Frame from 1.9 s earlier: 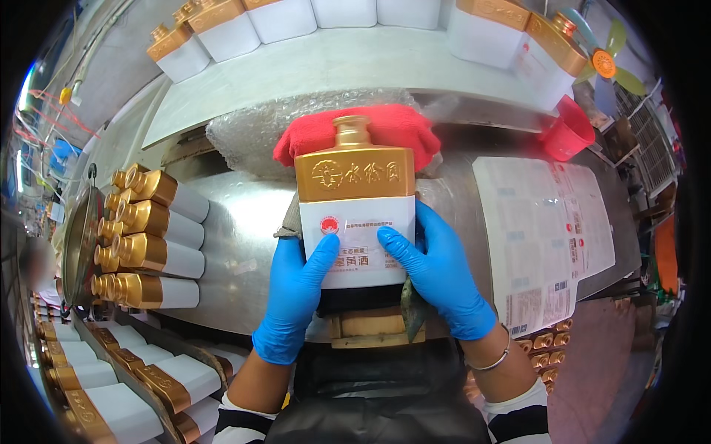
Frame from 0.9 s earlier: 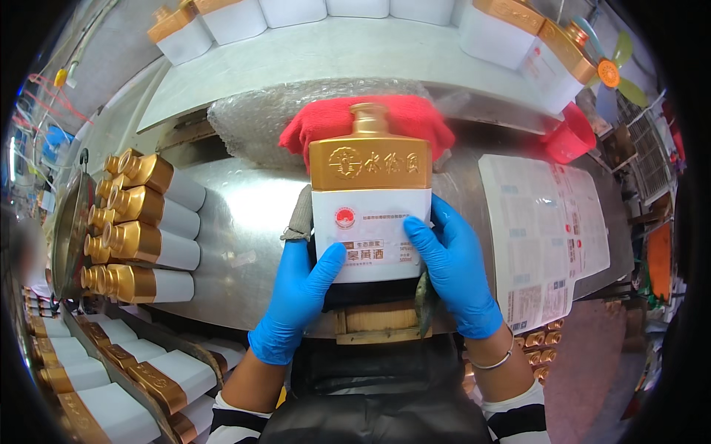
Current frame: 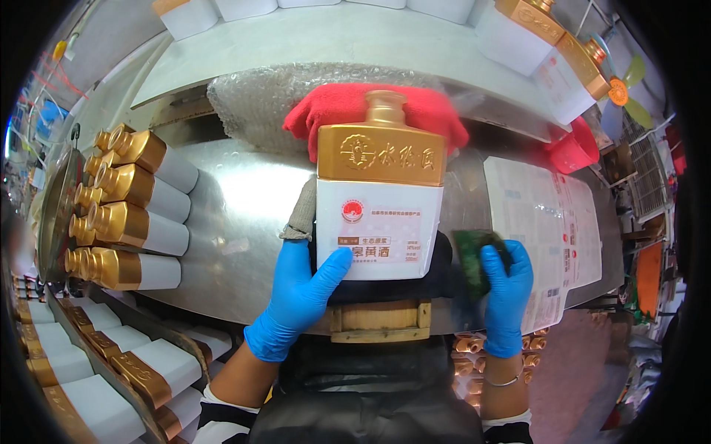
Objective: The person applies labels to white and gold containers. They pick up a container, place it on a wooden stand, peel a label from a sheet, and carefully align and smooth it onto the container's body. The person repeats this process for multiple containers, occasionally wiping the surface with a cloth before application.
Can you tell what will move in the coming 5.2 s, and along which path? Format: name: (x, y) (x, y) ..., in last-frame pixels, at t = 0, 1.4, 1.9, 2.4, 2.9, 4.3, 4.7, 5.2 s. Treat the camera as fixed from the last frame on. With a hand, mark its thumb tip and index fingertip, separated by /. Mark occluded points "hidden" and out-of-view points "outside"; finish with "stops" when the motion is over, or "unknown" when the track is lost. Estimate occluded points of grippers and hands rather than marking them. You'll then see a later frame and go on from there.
dark green scraper: (478, 262) (447, 226) (450, 224) (384, 244) (365, 268) (543, 364) (567, 308) (583, 277)
left hand: (350, 253)/(318, 195) (348, 251)/(320, 197) (349, 252)/(322, 197) (358, 263)/(322, 198) (365, 283)/(298, 182) (234, 227)/(250, 196) (231, 190)/(243, 148) (320, 177)/(299, 118)
right hand: (480, 253)/(488, 243) (447, 238)/(466, 214) (449, 236)/(467, 213) (390, 247)/(403, 233) (389, 296)/(357, 290) (570, 336)/(556, 344) (577, 275)/(588, 270) (579, 250)/(592, 242)

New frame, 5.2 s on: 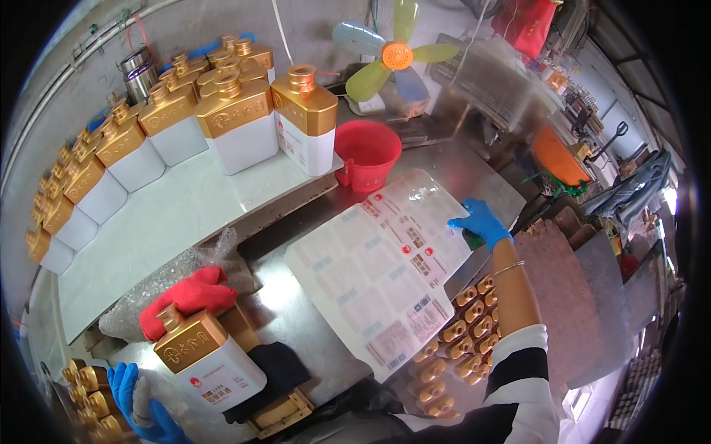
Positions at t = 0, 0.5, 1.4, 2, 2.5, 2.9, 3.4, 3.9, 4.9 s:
dark green scraper: (472, 239) (489, 238) (481, 245) (386, 298) hidden hidden hidden (227, 356) (233, 353)
left hand: (156, 399)/(136, 375) (154, 396)/(139, 373) (141, 395)/(132, 374) (143, 374)/(126, 351) (163, 350)/(132, 322) (181, 351)/(146, 302) (174, 333)/(156, 309) (169, 332)/(156, 317) (168, 330)/(163, 321)
right hand: (450, 225)/(463, 202) (465, 231)/(469, 206) (469, 219)/(478, 220) (357, 267)/(360, 266) (193, 324)/(195, 320) (191, 328)/(186, 321) (192, 324)/(196, 320) (191, 321)/(197, 316) (193, 318)/(203, 315)

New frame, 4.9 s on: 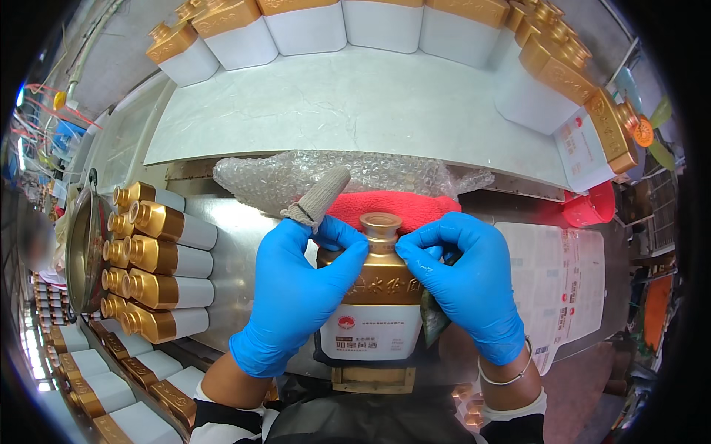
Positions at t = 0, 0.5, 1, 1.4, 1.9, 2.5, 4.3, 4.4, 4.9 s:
dark green scraper: (433, 319) (433, 319) (430, 320) (429, 318) (439, 309) (460, 288) (451, 283) stops
left hand: (360, 243)/(354, 224) (358, 242)/(352, 211) (359, 244)/(353, 218) (357, 246)/(342, 180) (359, 246)/(346, 179) (360, 243)/(353, 208) (372, 243)/(385, 205) (370, 242)/(383, 205) (356, 232)/(365, 192)
right hand: (406, 248)/(416, 249) (405, 249)/(415, 250) (404, 251)/(414, 252) (404, 249)/(412, 249) (413, 242)/(418, 226) (409, 246)/(398, 216) stops

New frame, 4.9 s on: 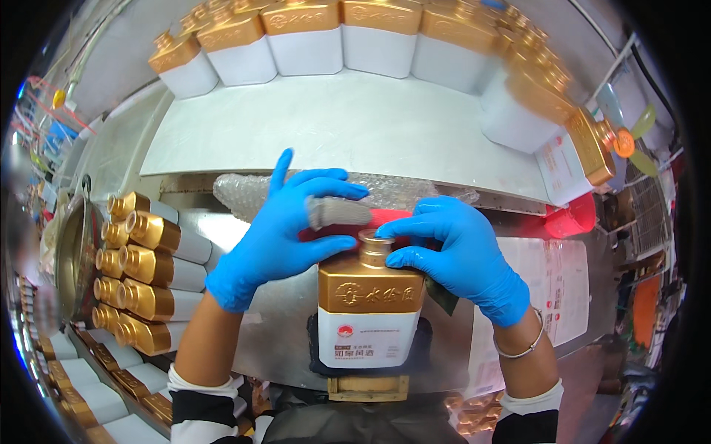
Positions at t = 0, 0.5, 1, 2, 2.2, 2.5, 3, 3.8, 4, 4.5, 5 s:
white and gold bottle: (370, 310) (378, 309) (373, 311) (506, 424) outside outside outside (447, 434) hidden hidden hidden
dark green scraper: (441, 295) (456, 302) hidden hidden hidden outside outside (444, 440) hidden hidden hidden
left hand: (351, 248)/(360, 210) (393, 320)/(388, 252) (325, 279)/(342, 226) (403, 361)/(366, 348) (438, 365)/(465, 351) (455, 350)/(488, 327) (455, 324)/(483, 305) (466, 368)/(502, 349) (535, 316)/(540, 308) (536, 167)/(533, 164) (565, 216)/(569, 217)
right hand: (395, 260)/(388, 235) (406, 242)/(389, 238) (401, 238)/(383, 231) outside outside outside outside (466, 431)/(461, 434) (478, 422)/(481, 420) (475, 420)/(470, 418) (559, 356)/(570, 335)

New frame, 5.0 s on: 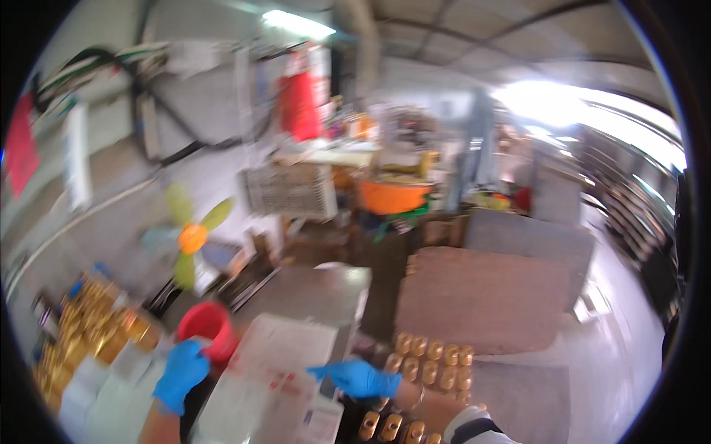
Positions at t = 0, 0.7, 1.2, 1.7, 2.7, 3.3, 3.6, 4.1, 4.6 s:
white and gold bottle: (131, 352) (131, 352) (131, 354) outside outside outside outside stops
dark green scraper: hidden hidden (270, 346) (334, 362) (397, 429) outside outside outside outside
left hand: (209, 354)/(214, 349) outside/(130, 438) (135, 357)/(118, 347) outside outside outside outside outside outside
right hand: (342, 380)/(319, 371) (218, 333)/(219, 330) (238, 327)/(230, 329) (301, 344)/(303, 345) (374, 409)/(375, 411) outside outside outside outside

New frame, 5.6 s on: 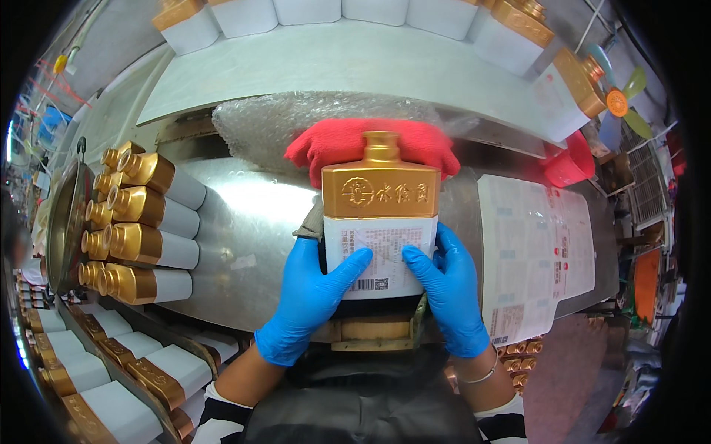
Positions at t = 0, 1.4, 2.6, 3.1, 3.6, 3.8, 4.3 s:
dark green scraper: (419, 319) (423, 313) (434, 305) (474, 264) (386, 270) (488, 241) (399, 254)
left hand: (366, 251)/(335, 204) (364, 248)/(337, 205) (350, 240)/(331, 197) (359, 280)/(331, 206) (362, 283)/(332, 209) (366, 290)/(333, 216) (364, 308)/(316, 230)
right hand: (403, 249)/(418, 224) (401, 254)/(417, 220) (426, 235)/(425, 214) (498, 235)/(476, 230) (400, 271)/(413, 261) (482, 234)/(493, 235) (399, 312)/(376, 300)

